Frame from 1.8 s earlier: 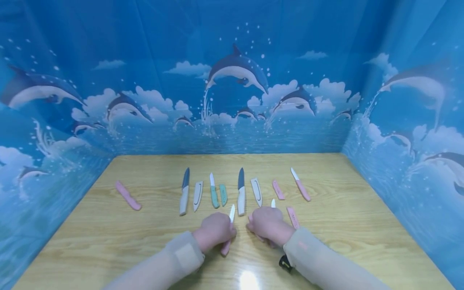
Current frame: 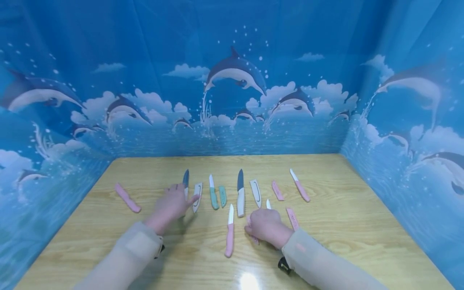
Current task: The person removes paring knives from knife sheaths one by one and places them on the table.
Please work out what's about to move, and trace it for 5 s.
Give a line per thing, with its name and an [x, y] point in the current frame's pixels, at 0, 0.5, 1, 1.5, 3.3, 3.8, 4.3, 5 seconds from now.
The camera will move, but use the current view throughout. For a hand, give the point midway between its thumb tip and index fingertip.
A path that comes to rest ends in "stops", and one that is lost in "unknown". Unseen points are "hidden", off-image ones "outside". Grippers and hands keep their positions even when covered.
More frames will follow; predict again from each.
pink paring knife with white blade: [129, 200] [129, 200] [129, 200] [129, 200] hidden hidden hidden [145, 179]
pink knife sheath: [122, 192] [122, 192] hidden hidden hidden hidden hidden [155, 168]
left hand: [190, 190] [160, 174] [136, 173] [120, 181] unknown
right hand: [251, 231] [251, 232] [251, 232] [252, 232] [251, 231] [252, 210] [252, 195] unknown

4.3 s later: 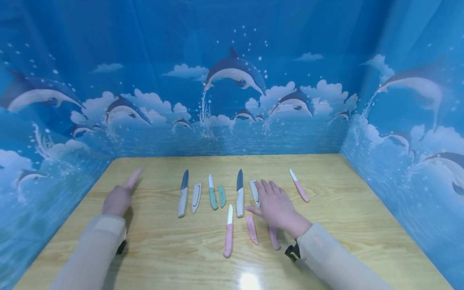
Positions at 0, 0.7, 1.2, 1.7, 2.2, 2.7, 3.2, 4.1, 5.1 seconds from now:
pink paring knife with white blade: hidden [143, 180] [171, 179] [191, 184] [202, 190] [217, 198] [219, 207] [225, 210] [226, 208]
pink knife sheath: hidden [154, 168] [184, 169] [205, 174] [218, 183] [228, 195] [230, 204] [237, 209] [238, 208]

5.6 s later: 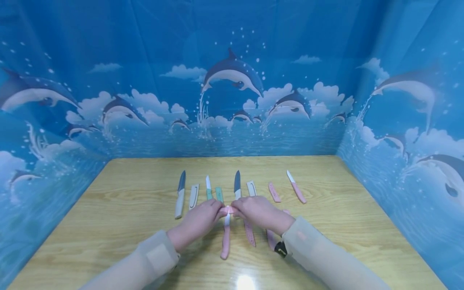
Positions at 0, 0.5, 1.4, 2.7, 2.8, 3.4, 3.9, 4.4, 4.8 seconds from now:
pink knife sheath: [236, 209] [237, 210] [238, 208] [239, 207] [239, 207] [240, 207] [241, 206] [243, 205] [244, 203]
left hand: [225, 213] [225, 213] [223, 212] [223, 212] [223, 212] [222, 213] [222, 212] [219, 212] [216, 210]
right hand: [231, 212] [232, 212] [233, 212] [235, 210] [235, 209] [236, 210] [237, 210] [239, 209] [240, 207]

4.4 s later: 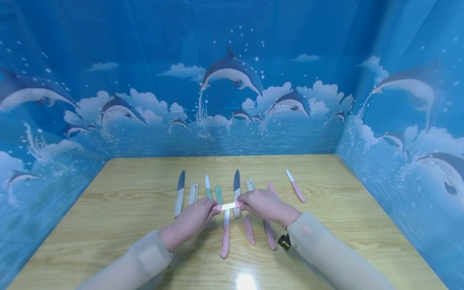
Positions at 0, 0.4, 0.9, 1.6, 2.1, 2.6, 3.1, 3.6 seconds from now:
pink paring knife with white blade: [218, 208] [215, 208] [199, 204] [192, 215] [192, 224] [194, 229] stops
pink knife sheath: [242, 204] [243, 202] [248, 196] [230, 203] [217, 227] [212, 234] stops
left hand: [219, 211] [216, 210] [200, 208] [193, 220] [192, 231] stops
right hand: [238, 208] [239, 206] [245, 199] [226, 208] [213, 224] [208, 231] stops

